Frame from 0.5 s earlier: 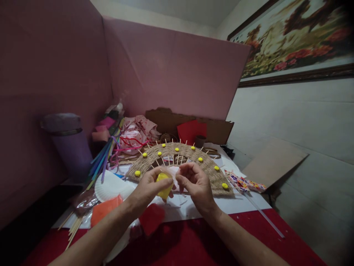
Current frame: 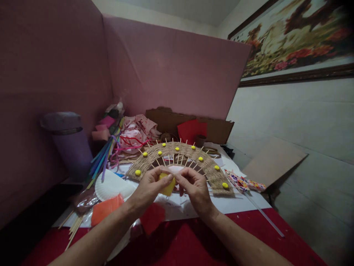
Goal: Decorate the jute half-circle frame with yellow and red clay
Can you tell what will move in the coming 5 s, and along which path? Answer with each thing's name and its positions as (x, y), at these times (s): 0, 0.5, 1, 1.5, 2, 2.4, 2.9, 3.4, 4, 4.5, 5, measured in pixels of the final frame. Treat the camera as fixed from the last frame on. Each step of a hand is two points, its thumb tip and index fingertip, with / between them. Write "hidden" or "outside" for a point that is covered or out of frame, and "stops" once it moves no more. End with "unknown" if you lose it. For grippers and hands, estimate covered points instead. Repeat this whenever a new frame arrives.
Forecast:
left hand: (175, 175)/(174, 177) (176, 178)/(174, 176) (179, 182)/(177, 177) (169, 172)/(169, 175) (172, 176)/(169, 176) (174, 178)/(180, 179) (174, 177)/(176, 177) (173, 173)/(172, 176) (171, 170)/(170, 174) (173, 172)/(171, 176) (173, 174)/(171, 177)

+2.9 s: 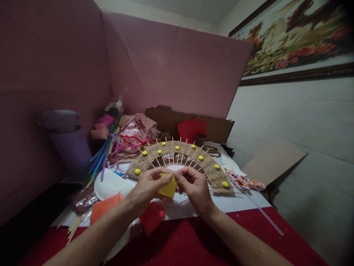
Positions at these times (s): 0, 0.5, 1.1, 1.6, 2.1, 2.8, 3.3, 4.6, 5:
left hand: (174, 176)/(176, 176) (172, 172)/(172, 175) (171, 169)/(170, 173) (173, 171)/(171, 175) (173, 173)/(170, 176) (174, 173)/(171, 177) (170, 168)/(169, 174) (172, 171)/(171, 177) (171, 171)/(168, 174)

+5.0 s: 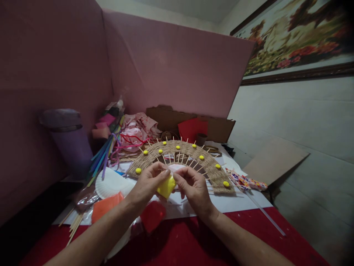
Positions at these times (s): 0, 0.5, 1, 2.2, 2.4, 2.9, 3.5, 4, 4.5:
bag of yellow clay: (166, 187) (168, 188) (168, 188) (165, 191) (165, 192) (165, 194) (173, 192) (176, 194) (177, 193)
left hand: (172, 170)/(169, 174) (173, 170)/(172, 176) (173, 171)/(174, 176) (172, 170)/(168, 175) (176, 174)/(171, 178) (176, 177)/(172, 181) (174, 175)/(172, 180) stops
right hand: (174, 175)/(176, 178) (175, 173)/(177, 180) (174, 175)/(176, 181) (175, 173)/(178, 182) (175, 174)/(177, 183) (174, 176)/(176, 185) (175, 173)/(180, 182) (177, 172)/(181, 183) (177, 171)/(182, 183)

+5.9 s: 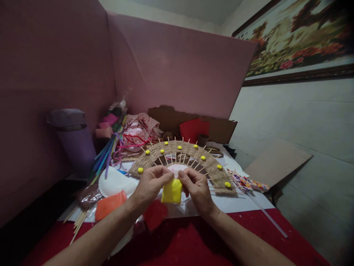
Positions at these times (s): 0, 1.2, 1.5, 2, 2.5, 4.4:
bag of yellow clay: (172, 191) (176, 185) (175, 183) (176, 182) (169, 173) (126, 144)
left hand: (177, 173)/(173, 179) (175, 168)/(174, 176) (181, 177)/(179, 177) (182, 181)/(178, 177) (175, 170)/(170, 171) (126, 145)/(124, 142)
right hand: (179, 172)/(182, 185) (184, 167)/(185, 179) (184, 166)/(184, 178) (185, 166)/(183, 175) (188, 164)/(188, 171) (182, 171)/(186, 178)

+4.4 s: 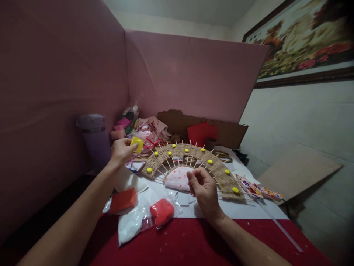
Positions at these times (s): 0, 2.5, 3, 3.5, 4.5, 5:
bag of yellow clay: (137, 145) (139, 151) (141, 148) (134, 138) (144, 131) (144, 134)
left hand: (138, 146)/(136, 143) (136, 153)/(138, 151) (136, 151)/(137, 148) (131, 142)/(129, 139) (141, 133)/(145, 131) (141, 134)/(142, 135)

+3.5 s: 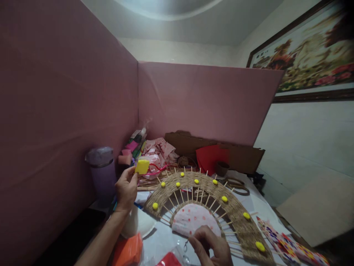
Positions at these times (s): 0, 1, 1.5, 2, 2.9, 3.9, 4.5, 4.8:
bag of yellow clay: (142, 167) (153, 156) stops
bag of orange clay: (128, 250) (128, 250) (128, 250) (128, 250) (136, 250) (166, 204) (146, 229) (144, 241)
bag of red clay: (169, 260) (169, 260) (169, 260) (169, 260) (169, 260) (169, 260) outside (186, 231)
left hand: (138, 172)/(137, 167) (149, 158)/(154, 155) (149, 158)/(150, 158) (164, 165)/(169, 165) (137, 256)/(142, 246) (175, 199)/(174, 196) (162, 212)/(154, 226) (156, 227)/(146, 230)

